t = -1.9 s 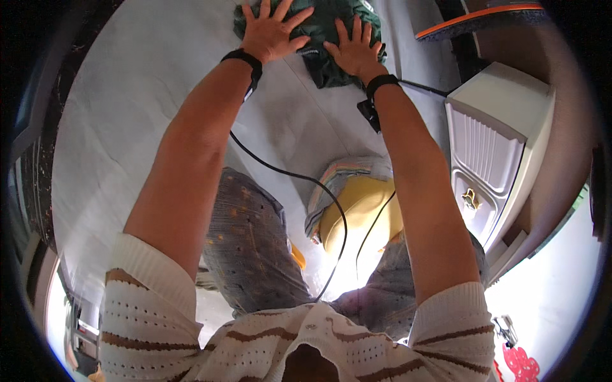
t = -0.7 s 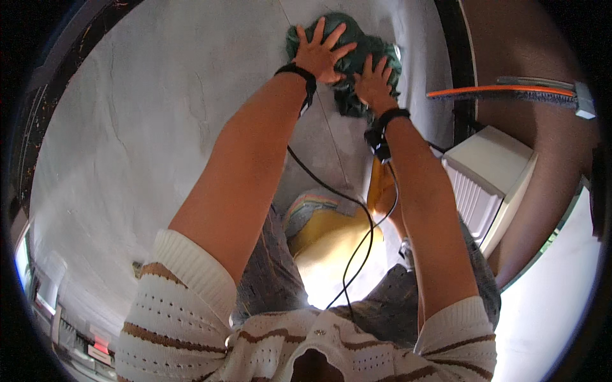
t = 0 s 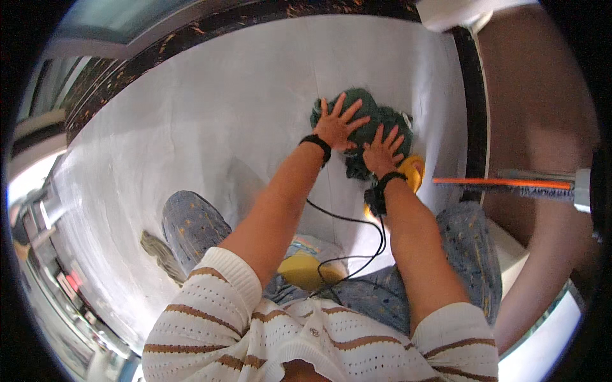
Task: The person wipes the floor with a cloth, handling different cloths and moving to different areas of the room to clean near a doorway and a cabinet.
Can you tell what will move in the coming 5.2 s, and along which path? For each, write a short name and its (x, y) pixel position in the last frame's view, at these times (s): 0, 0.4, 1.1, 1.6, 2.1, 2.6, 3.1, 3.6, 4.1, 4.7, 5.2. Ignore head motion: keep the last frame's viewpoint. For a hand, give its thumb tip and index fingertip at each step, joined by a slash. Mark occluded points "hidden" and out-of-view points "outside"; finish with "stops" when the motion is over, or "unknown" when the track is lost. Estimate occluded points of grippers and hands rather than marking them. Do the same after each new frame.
dark green cloth: (363, 128) (364, 131) (406, 186) (385, 162) (371, 123) (424, 121) (439, 111) (433, 36) (366, 68) (345, 82) (384, 4)
left hand: (355, 145)/(366, 117) (311, 173)/(317, 142) (269, 143)/(273, 86) (305, 48)/(320, 16) (338, 148)/(361, 133) (411, 132)/(431, 127) (424, 125)/(443, 112) (419, 55)/(426, 42) (326, 110)/(336, 95) (328, 126)/(339, 103) (395, 27)/(397, 9)
right hand: (363, 143)/(380, 125) (364, 136)/(381, 119) (296, 82)/(291, 80) (347, 114)/(360, 111) (357, 137)/(381, 135) (426, 136)/(437, 153) (446, 113)/(461, 130) (428, 42)/(445, 36) (348, 94)/(367, 79) (345, 104)/(369, 94) (401, 10)/(412, 4)

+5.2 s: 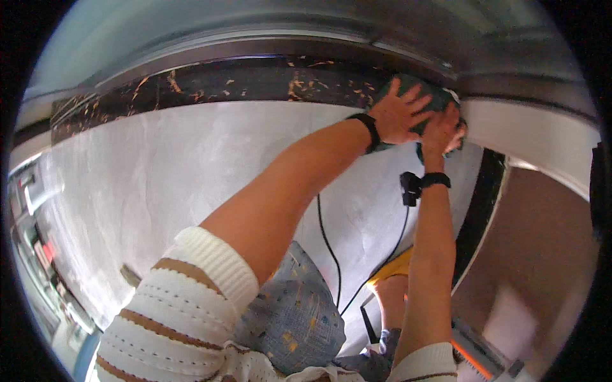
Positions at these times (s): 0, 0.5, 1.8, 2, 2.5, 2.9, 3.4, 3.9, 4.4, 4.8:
dark green cloth: (421, 115) (304, 94) (374, 129) (352, 170) (319, 211) (320, 217) (344, 228) (187, 212) (172, 189) (276, 135)
left hand: (420, 138)/(432, 113) (293, 113)/(296, 82) (363, 163)/(373, 143) (333, 199)/(346, 183) (298, 250)/(311, 233) (253, 283)/(257, 258) (326, 262)/(342, 241) (188, 245)/(177, 228) (173, 205)/(158, 190) (274, 161)/(270, 135)
right hand: (435, 110)/(450, 102) (311, 80)/(350, 69) (381, 153)/(392, 132) (354, 192)/(365, 172) (317, 230)/(332, 217) (335, 228)/(358, 215) (361, 222)/(388, 217) (184, 224)/(179, 197) (160, 195)/(149, 178) (281, 142)/(290, 117)

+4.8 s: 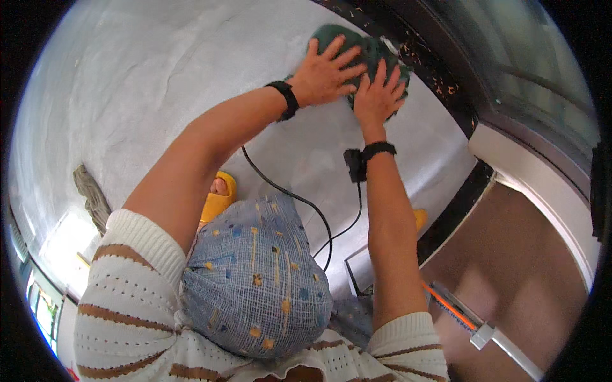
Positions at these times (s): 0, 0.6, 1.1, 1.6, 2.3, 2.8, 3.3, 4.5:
dark green cloth: (361, 67) (257, 123) (169, 136) (171, 118) (156, 138) (167, 144) (172, 193) (140, 51)
left hand: (351, 85)/(361, 63) (226, 149)/(239, 133) (174, 171)/(165, 152) (170, 159)/(162, 134) unknown
right hand: (361, 75)/(380, 61) (248, 138)/(268, 115) (169, 149)/(160, 125) (203, 141)/(191, 117) (196, 126)/(199, 99) (176, 127)/(161, 105) (187, 194)/(170, 178) (145, 57)/(138, 37)

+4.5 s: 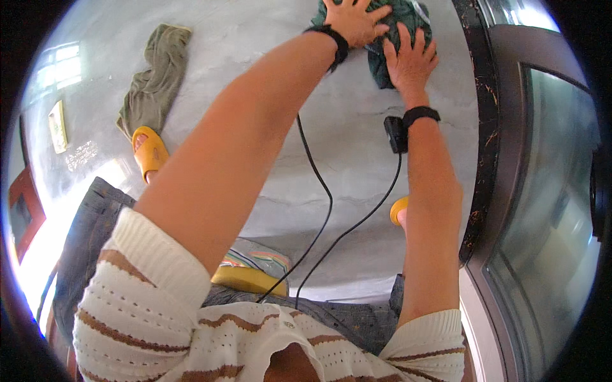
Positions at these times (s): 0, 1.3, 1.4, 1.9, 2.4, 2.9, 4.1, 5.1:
dark green cloth: (382, 29) (330, 169) (346, 158) (454, 58) (425, 75) (296, 142) (274, 96) (203, 166)
left hand: (386, 32)/(388, 5) (325, 186)/(340, 160) (342, 173)/(360, 148) (460, 68)/(467, 47) (427, 90)/(432, 70) (297, 163)/(295, 137) (258, 156)/(257, 133) (216, 174)/(192, 145)
right hand: (382, 40)/(398, 20) (322, 185)/(345, 173) (337, 171)/(363, 164) (460, 70)/(475, 64) (427, 94)/(442, 86) (309, 160)/(319, 137) (281, 114)/(277, 91) (232, 156)/(200, 156)

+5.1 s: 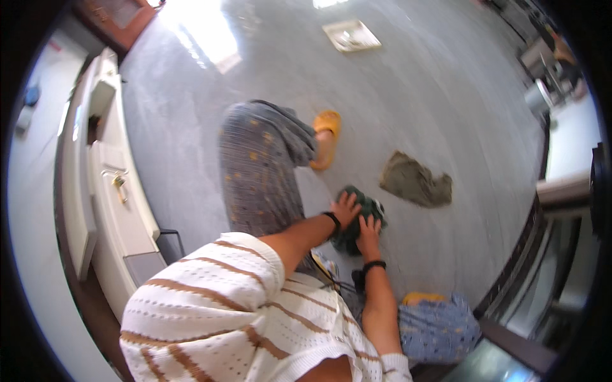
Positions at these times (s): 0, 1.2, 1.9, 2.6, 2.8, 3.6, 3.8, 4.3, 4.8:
olive green towel: (416, 180) (416, 180) (416, 180) (416, 180) (416, 180) (410, 187) (396, 191) (394, 191) (419, 135)
left hand: (341, 225)/(357, 205) (339, 239)/(355, 215) (343, 233)/(354, 216) (366, 226)/(386, 217) (367, 231)/(387, 225) (384, 197)/(398, 189) (370, 197)/(383, 190) (381, 204)/(388, 187) (413, 138)/(416, 123)
right hand: (360, 234)/(358, 215) (359, 239)/(360, 221) (358, 244)/(358, 224) (366, 230)/(374, 213) (374, 242)/(380, 224) (415, 217)/(423, 216) (395, 227)/(404, 226) (387, 217)/(397, 208) (421, 149)/(427, 142)

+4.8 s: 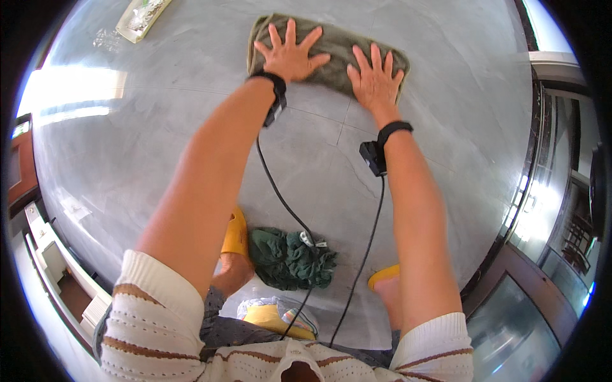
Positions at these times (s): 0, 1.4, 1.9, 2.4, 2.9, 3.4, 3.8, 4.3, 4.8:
olive green towel: (328, 57) (379, 158) (419, 76) (390, 160) (368, 215) (449, 142) (464, 123) (402, 200) (414, 199)
left hand: (327, 57)/(318, 28) (376, 174)/(380, 141) (423, 84)/(422, 53) (384, 178)/(397, 149) (357, 236)/(372, 210) (444, 157)/(458, 137) (463, 137)/(474, 118) (389, 215)/(407, 196) (398, 211)/(419, 195)
right hand: (350, 68)/(356, 48) (391, 173)/(410, 160) (437, 88)/(450, 78) (394, 182)/(415, 170) (374, 222)/(395, 218) (459, 150)/(473, 153) (472, 132)/(486, 131) (404, 211)/(423, 211) (421, 208)/(436, 217)

